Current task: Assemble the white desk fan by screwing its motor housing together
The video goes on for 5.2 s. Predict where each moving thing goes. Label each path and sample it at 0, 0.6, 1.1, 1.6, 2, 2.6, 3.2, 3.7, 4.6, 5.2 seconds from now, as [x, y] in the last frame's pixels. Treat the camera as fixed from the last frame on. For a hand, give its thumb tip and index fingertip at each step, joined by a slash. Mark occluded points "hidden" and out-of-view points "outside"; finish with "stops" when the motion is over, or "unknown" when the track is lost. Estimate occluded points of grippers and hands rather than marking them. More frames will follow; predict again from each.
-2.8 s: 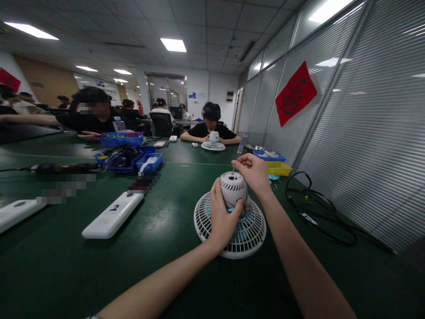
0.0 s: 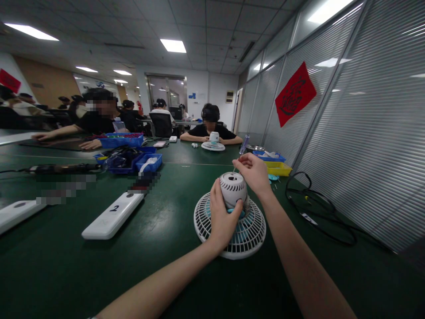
purple-handled screwdriver: [242, 152] [243, 152] [240, 152] [242, 152] [241, 152] [251, 151] [254, 160] [253, 164] [244, 169] [247, 171]
round light-blue cap: [230, 211] [230, 211] [230, 211] [230, 211] [230, 211] [230, 211] [230, 211] [234, 212] [224, 170] [231, 176]
left hand: [237, 200]/[220, 178] [237, 201]/[221, 178] [237, 201]/[221, 178] [236, 201]/[221, 178] [236, 201]/[220, 179] [235, 198]/[220, 178] [233, 186]/[230, 194] [228, 213]/[227, 217] [222, 170]/[217, 181] [217, 179]/[225, 175]
right hand: [233, 160]/[236, 163] [235, 160]/[234, 163] [235, 160]/[233, 162] [233, 161]/[236, 163] [235, 161]/[233, 162] [242, 158]/[242, 161] [244, 160]/[242, 163] [240, 158]/[237, 169] [233, 174]/[240, 172] [240, 174]/[242, 175]

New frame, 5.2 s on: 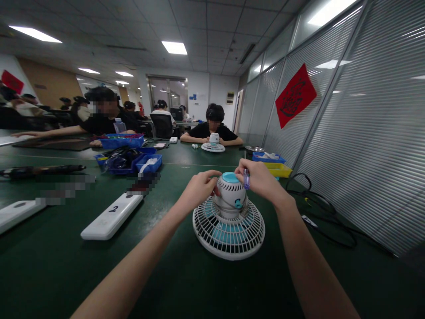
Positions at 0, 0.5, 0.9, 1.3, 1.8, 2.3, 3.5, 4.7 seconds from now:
white desk fan: [229, 215] [230, 215] [230, 215] [230, 216] [230, 215] [229, 215] [235, 156] [235, 156]
purple-handled screwdriver: [246, 173] [247, 173] [250, 170] [254, 170] [255, 171] [253, 182] [240, 196] [242, 195]
left hand: [216, 180]/[224, 176] [214, 186]/[223, 178] [214, 187]/[222, 176] [214, 187]/[222, 176] [215, 188]/[223, 176] [210, 186]/[222, 177] [196, 196]/[199, 194] [198, 203]/[198, 201]
right hand: [240, 176]/[241, 176] [240, 175]/[242, 177] [242, 172]/[246, 175] [246, 172]/[251, 176] [247, 173]/[252, 176] [235, 175]/[245, 186] [238, 197]/[235, 197] [238, 197]/[237, 194]

